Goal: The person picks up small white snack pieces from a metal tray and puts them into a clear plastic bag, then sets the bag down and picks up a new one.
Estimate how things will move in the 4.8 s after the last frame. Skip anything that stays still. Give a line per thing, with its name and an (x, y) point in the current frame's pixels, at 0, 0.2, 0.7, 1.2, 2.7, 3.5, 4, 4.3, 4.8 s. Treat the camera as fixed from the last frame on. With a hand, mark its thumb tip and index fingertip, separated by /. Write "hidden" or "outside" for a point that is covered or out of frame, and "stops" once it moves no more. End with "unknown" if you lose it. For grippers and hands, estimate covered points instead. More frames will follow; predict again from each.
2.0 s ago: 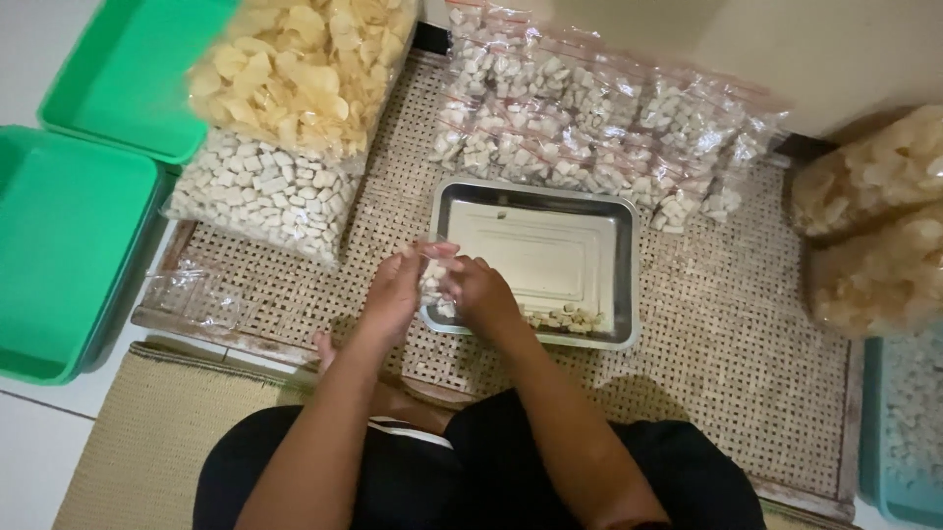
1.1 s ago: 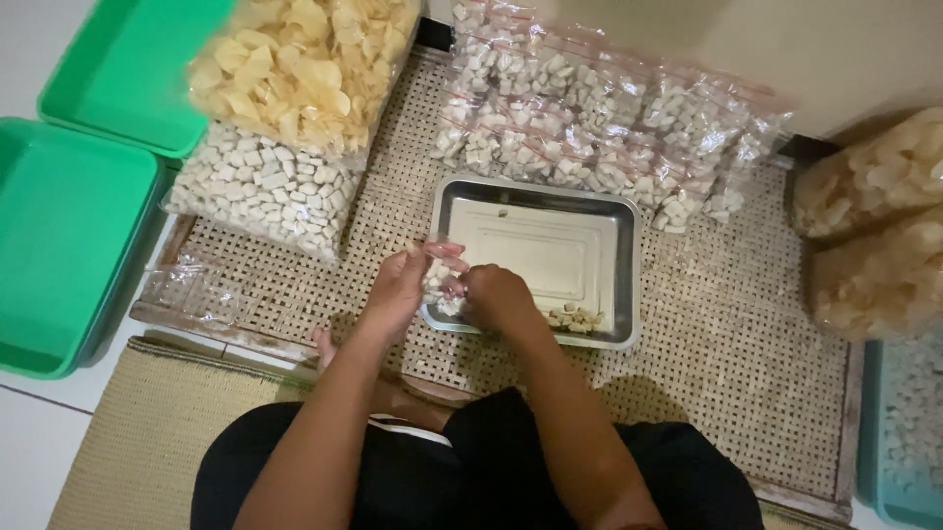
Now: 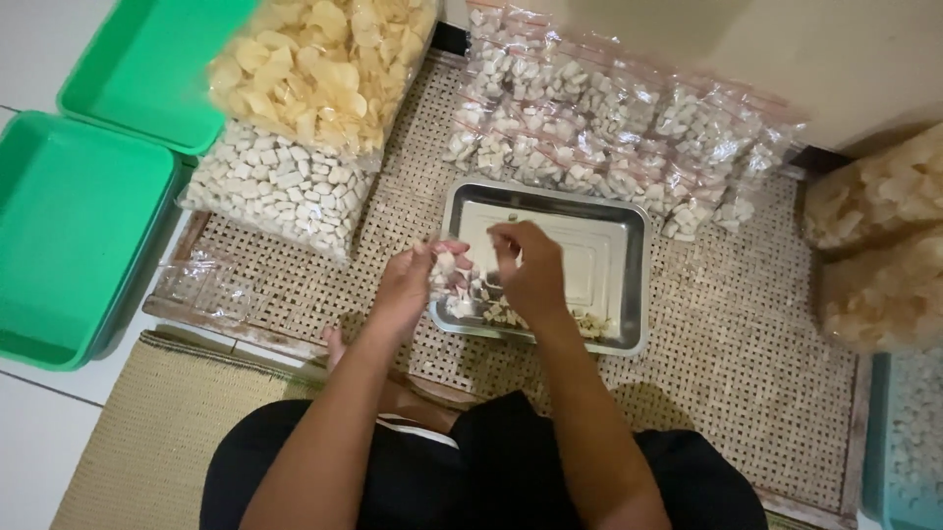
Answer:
small clear zip bag of white snacks: (451, 280) (450, 279) (454, 276) (450, 279) (440, 277) (441, 278) (446, 277) (446, 280) (470, 292)
left hand: (420, 237)/(463, 256) (420, 235)/(461, 254) (422, 238)/(455, 261) (422, 244)/(460, 270) (421, 238)/(461, 261) (411, 231)/(469, 256) (418, 234)/(468, 258) (418, 233)/(469, 255) (469, 264)/(499, 279)
right hand: (494, 237)/(489, 233) (472, 275)/(475, 267) (484, 252)/(488, 249) (464, 250)/(462, 253) (519, 235)/(513, 226) (593, 328)/(588, 319) (579, 311)/(578, 303) (585, 313)/(578, 310) (535, 274)/(548, 264)

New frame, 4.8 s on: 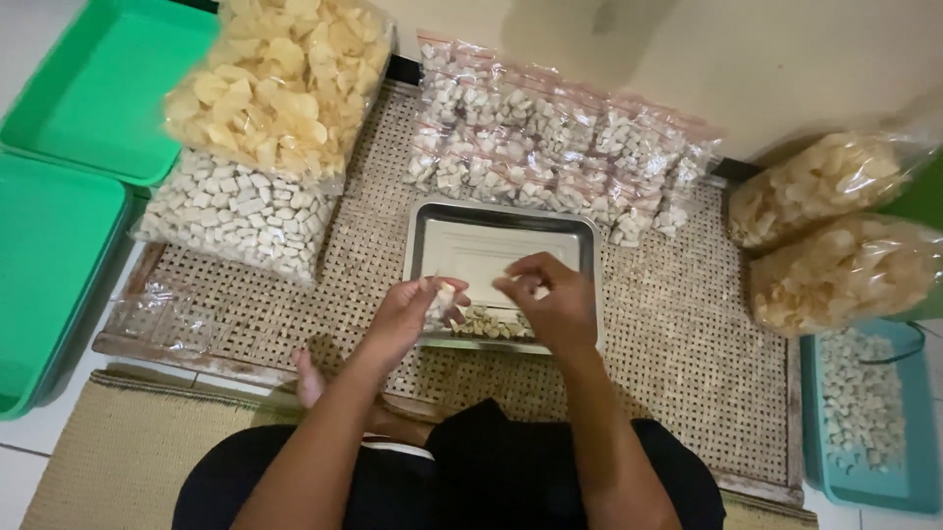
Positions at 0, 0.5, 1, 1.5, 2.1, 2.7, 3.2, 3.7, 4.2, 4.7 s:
small clear zip bag of white snacks: (439, 303) (443, 310) (425, 297) (435, 301) (434, 309) (431, 304) (435, 312) (438, 324) (437, 305) (426, 293)
left hand: (437, 277)/(466, 290) (439, 280)/(461, 307) (386, 260)/(432, 281) (416, 262)/(447, 290) (420, 273)/(453, 296) (404, 259)/(444, 288) (419, 273)/(447, 297) (438, 305)/(460, 315) (462, 303)/(464, 295) (444, 284)/(446, 278)
right hand: (499, 283)/(510, 273) (473, 290)/(449, 281) (553, 300)/(549, 286) (499, 267)/(500, 261) (466, 284)/(452, 285) (488, 289)/(484, 287) (459, 275)/(455, 271) (441, 304)/(438, 308) (518, 279)/(499, 247) (530, 316)/(533, 299)

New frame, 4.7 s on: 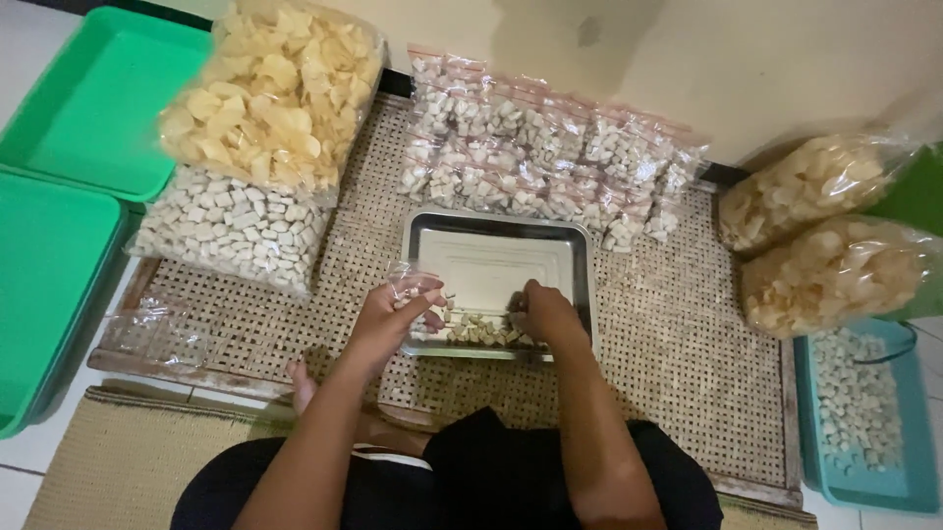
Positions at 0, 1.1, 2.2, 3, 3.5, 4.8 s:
small clear zip bag of white snacks: (418, 300) (438, 321) (430, 315) (414, 303) (421, 310) (436, 323)
small white snack pieces: (485, 331) (485, 331) (485, 331) (464, 323) (460, 323) (470, 308)
left hand: (435, 291)/(438, 285) (459, 324)/(471, 322) (437, 291)/(443, 296) (375, 267)/(433, 285) (389, 270)/(431, 289) (417, 287)/(450, 324)
right hand: (524, 321)/(526, 305) (454, 314)/(453, 312) (549, 342)/(559, 323) (490, 329)/(487, 319) (479, 328)/(474, 322) (436, 304)/(436, 296)

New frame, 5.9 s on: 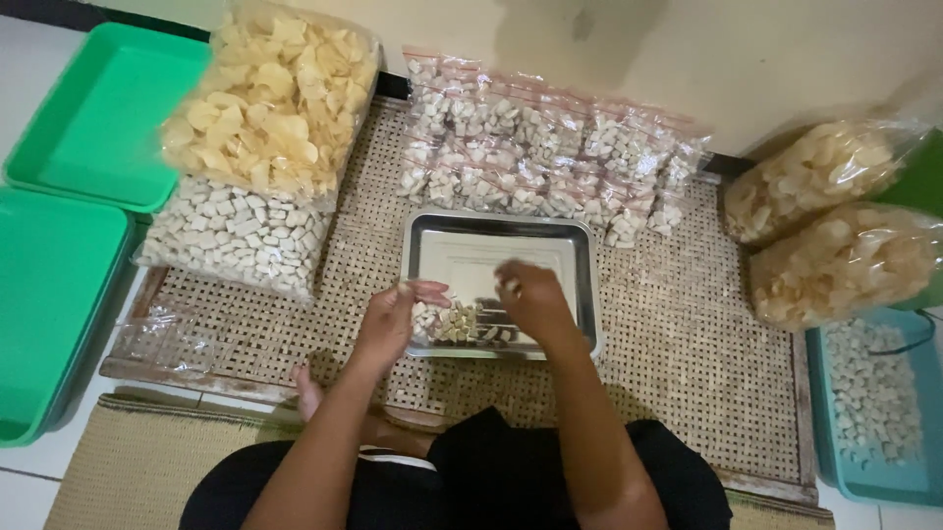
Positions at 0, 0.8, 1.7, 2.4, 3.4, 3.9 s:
small clear zip bag of white snacks: (426, 317) (423, 319) (432, 323) (440, 322) (441, 317) (478, 287)
left hand: (400, 277)/(440, 287) (386, 275)/(446, 296) (416, 288)/(453, 315) (423, 298)/(448, 300) (437, 298)/(440, 300) (433, 294)/(419, 270)
right hand: (503, 292)/(497, 276) (463, 326)/(464, 322) (442, 316)/(432, 300) (445, 303)/(435, 307) (449, 302)/(460, 293) (494, 259)/(491, 262)

